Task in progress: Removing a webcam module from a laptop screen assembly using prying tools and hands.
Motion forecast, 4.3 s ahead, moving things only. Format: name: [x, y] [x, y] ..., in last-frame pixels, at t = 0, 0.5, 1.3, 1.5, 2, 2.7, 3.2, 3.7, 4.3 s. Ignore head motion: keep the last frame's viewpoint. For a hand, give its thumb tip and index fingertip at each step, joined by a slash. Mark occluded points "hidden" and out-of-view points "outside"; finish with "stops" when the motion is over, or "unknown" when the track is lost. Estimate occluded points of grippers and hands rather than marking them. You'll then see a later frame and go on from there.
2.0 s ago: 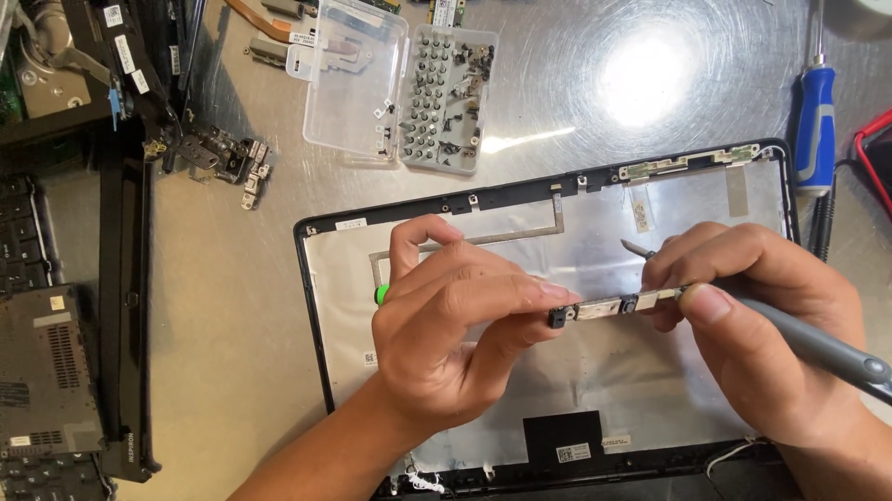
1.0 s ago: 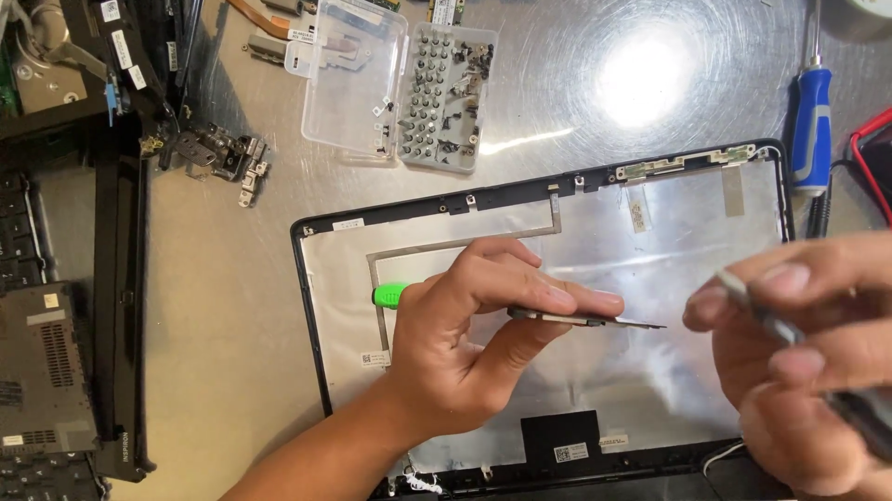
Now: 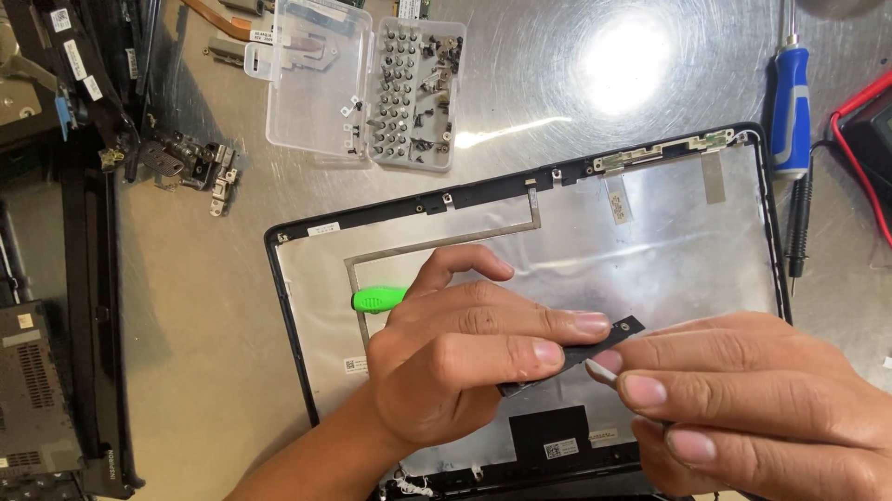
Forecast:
narrow webcam circuit board: [576, 356] [589, 357] [551, 344] [552, 353] [552, 360] [555, 360] [539, 341] [535, 311] [537, 271]
grey-handled prying knife: [725, 466] [716, 471] [735, 458] [745, 454] [743, 464] [759, 461] [784, 442] [774, 438] [737, 392]
left hand: [523, 346]/[541, 353] [549, 366]/[550, 389] [535, 352]/[527, 336] [531, 373]/[524, 349] [527, 380]/[518, 354] [527, 385]/[521, 359] [518, 347]/[504, 338] [519, 318]/[496, 302] [525, 278]/[507, 279]
right hand: [637, 466]/[677, 435] [635, 458]/[675, 435] [639, 432]/[666, 392] [644, 420]/[670, 386] [649, 436]/[683, 404] [660, 419]/[690, 393] [697, 403]/[737, 395] [684, 405]/[707, 389] [620, 365]/[643, 319]

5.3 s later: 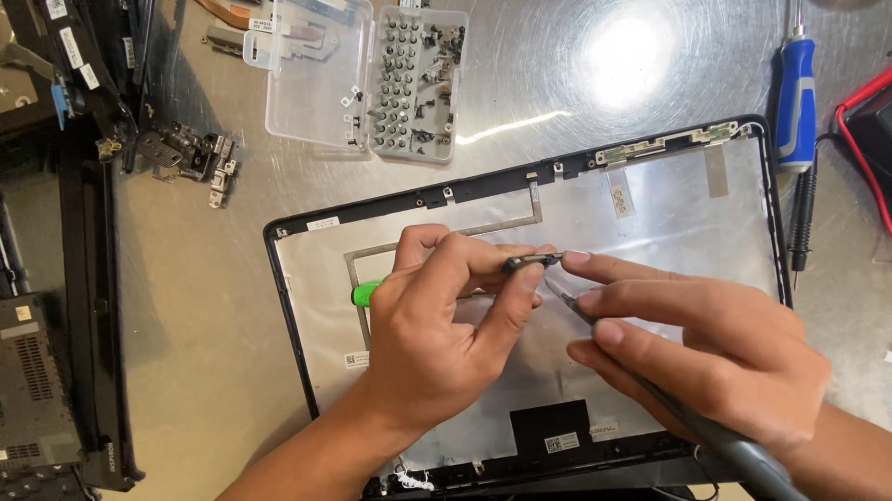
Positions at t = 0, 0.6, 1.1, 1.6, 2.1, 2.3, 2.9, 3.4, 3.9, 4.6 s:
narrow webcam circuit board: [538, 260] [547, 266] [547, 269] [547, 273] [548, 281] [556, 284] [570, 314] [598, 323] [559, 287] [536, 260]
grey-handled prying knife: [701, 426] [724, 413] [727, 420] [727, 429] [717, 411] [713, 412] [754, 401] [783, 391] [740, 409] [883, 356]
left hand: [537, 275]/[522, 265] [539, 280]/[535, 264] [540, 283]/[544, 260] [540, 285]/[543, 265] [529, 256]/[540, 232] [529, 263]/[535, 248] [510, 314]/[531, 303] [553, 337]/[502, 322] [516, 287]/[515, 269] [493, 262]/[487, 234]
right hand: [582, 345]/[608, 318] [595, 341]/[630, 324] [602, 358]/[645, 326] [593, 375]/[633, 334] [629, 388]/[630, 363] [620, 382]/[605, 364] [654, 372]/[660, 347] [682, 335]/[695, 347] [624, 320]/[641, 318] [748, 325]/[765, 291]

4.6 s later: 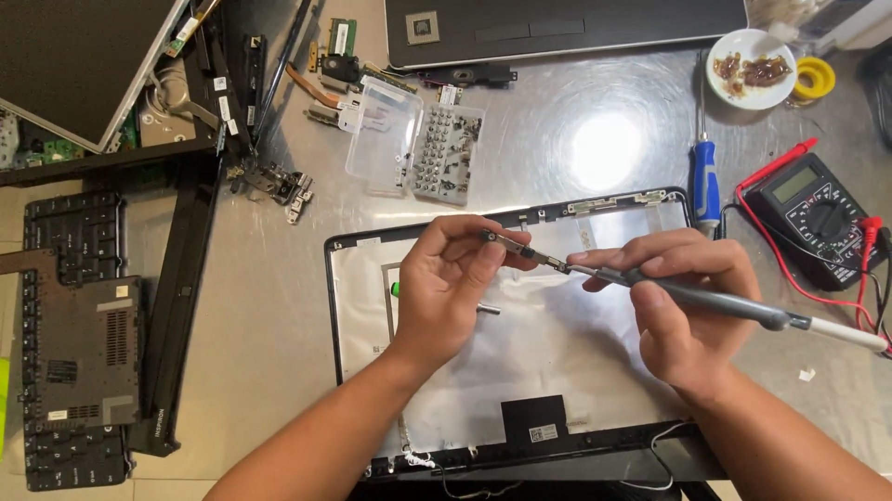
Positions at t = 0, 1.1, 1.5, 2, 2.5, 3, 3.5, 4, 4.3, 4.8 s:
narrow webcam circuit board: [527, 252] [548, 262] [555, 265] [539, 257] [540, 255] [537, 254] [533, 253] stops
grey-handled prying knife: [718, 301] [716, 301] [705, 327] [675, 330] [670, 331] [672, 330] [657, 332] [653, 330] [659, 334] [656, 338]
left hand: [500, 249]/[496, 236] [531, 284]/[506, 282] [535, 287]/[504, 289] [528, 277]/[496, 279] [528, 273]/[495, 275] [521, 269]/[488, 268] [519, 267]/[486, 267] [514, 263]/[483, 265] [511, 262]/[479, 265] [516, 261]/[488, 245]
right hand: [648, 286]/[660, 271] [666, 291]/[677, 269] [656, 324]/[665, 284] [620, 313]/[630, 285] [617, 316]/[632, 286] [622, 317]/[635, 288] [603, 310]/[622, 285] stops

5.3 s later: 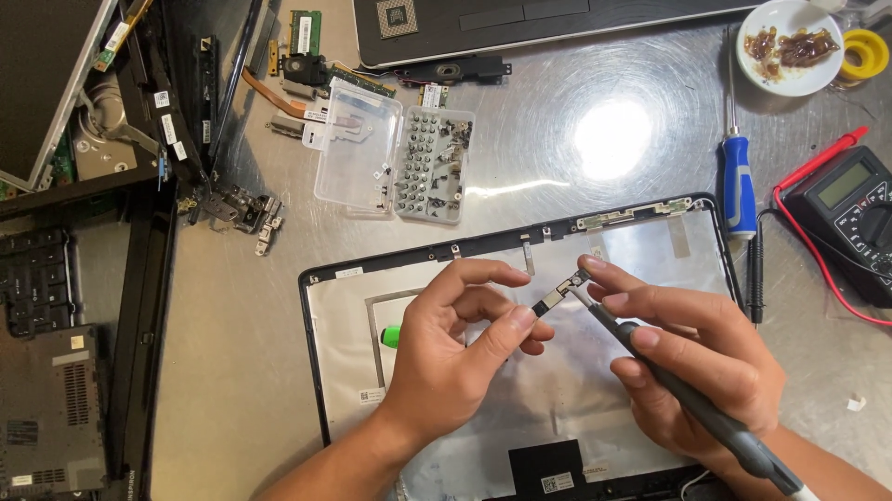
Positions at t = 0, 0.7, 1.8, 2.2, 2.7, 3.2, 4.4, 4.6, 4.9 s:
narrow webcam circuit board: [542, 306] [550, 304] [550, 308] [549, 308] [550, 309] [552, 304] [557, 300] stops
grey-handled prying knife: [698, 404] [703, 394] [725, 384] [724, 385] [718, 387] [710, 394] [722, 394] [707, 410] [695, 417]
left hand: [528, 314]/[524, 286] [534, 314]/[556, 291] [534, 313]/[555, 290] [534, 312]/[556, 290] [536, 312]/[555, 291] [539, 312]/[550, 290] [538, 311]/[547, 295] [544, 316]/[544, 289] [551, 328]/[545, 294]
right hand: [632, 368]/[646, 337] [638, 365]/[643, 332] [650, 358]/[658, 328] [652, 361]/[660, 329] [647, 362]/[654, 332] [644, 378]/[648, 340] [648, 372]/[656, 343] [634, 385]/[646, 348] [626, 388]/[641, 355]

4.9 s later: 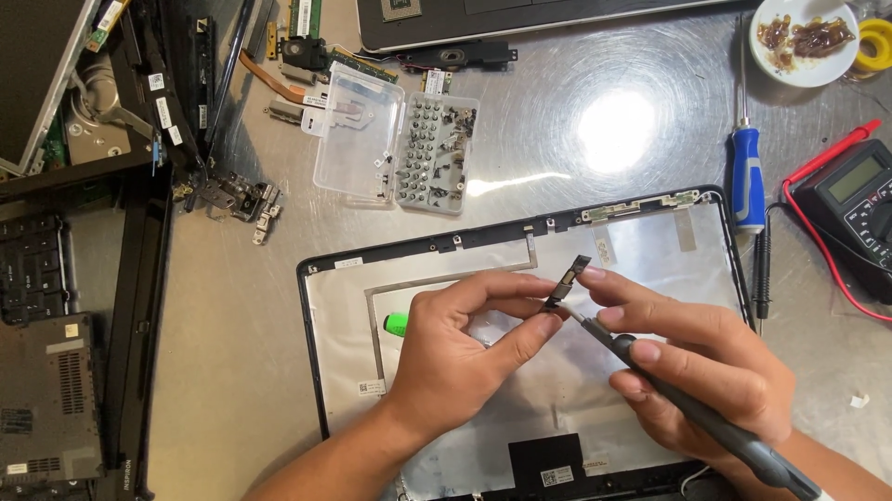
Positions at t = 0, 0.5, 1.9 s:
narrow webcam circuit board: [563, 287] [563, 291] [471, 238]
grey-handled prying knife: [702, 415] [694, 418] [680, 339]
left hand: [555, 322]/[549, 288] [557, 324]/[551, 295] [449, 245]/[449, 205]
right hand: [632, 384]/[648, 351] [616, 365]/[633, 345] [622, 280]/[605, 281]

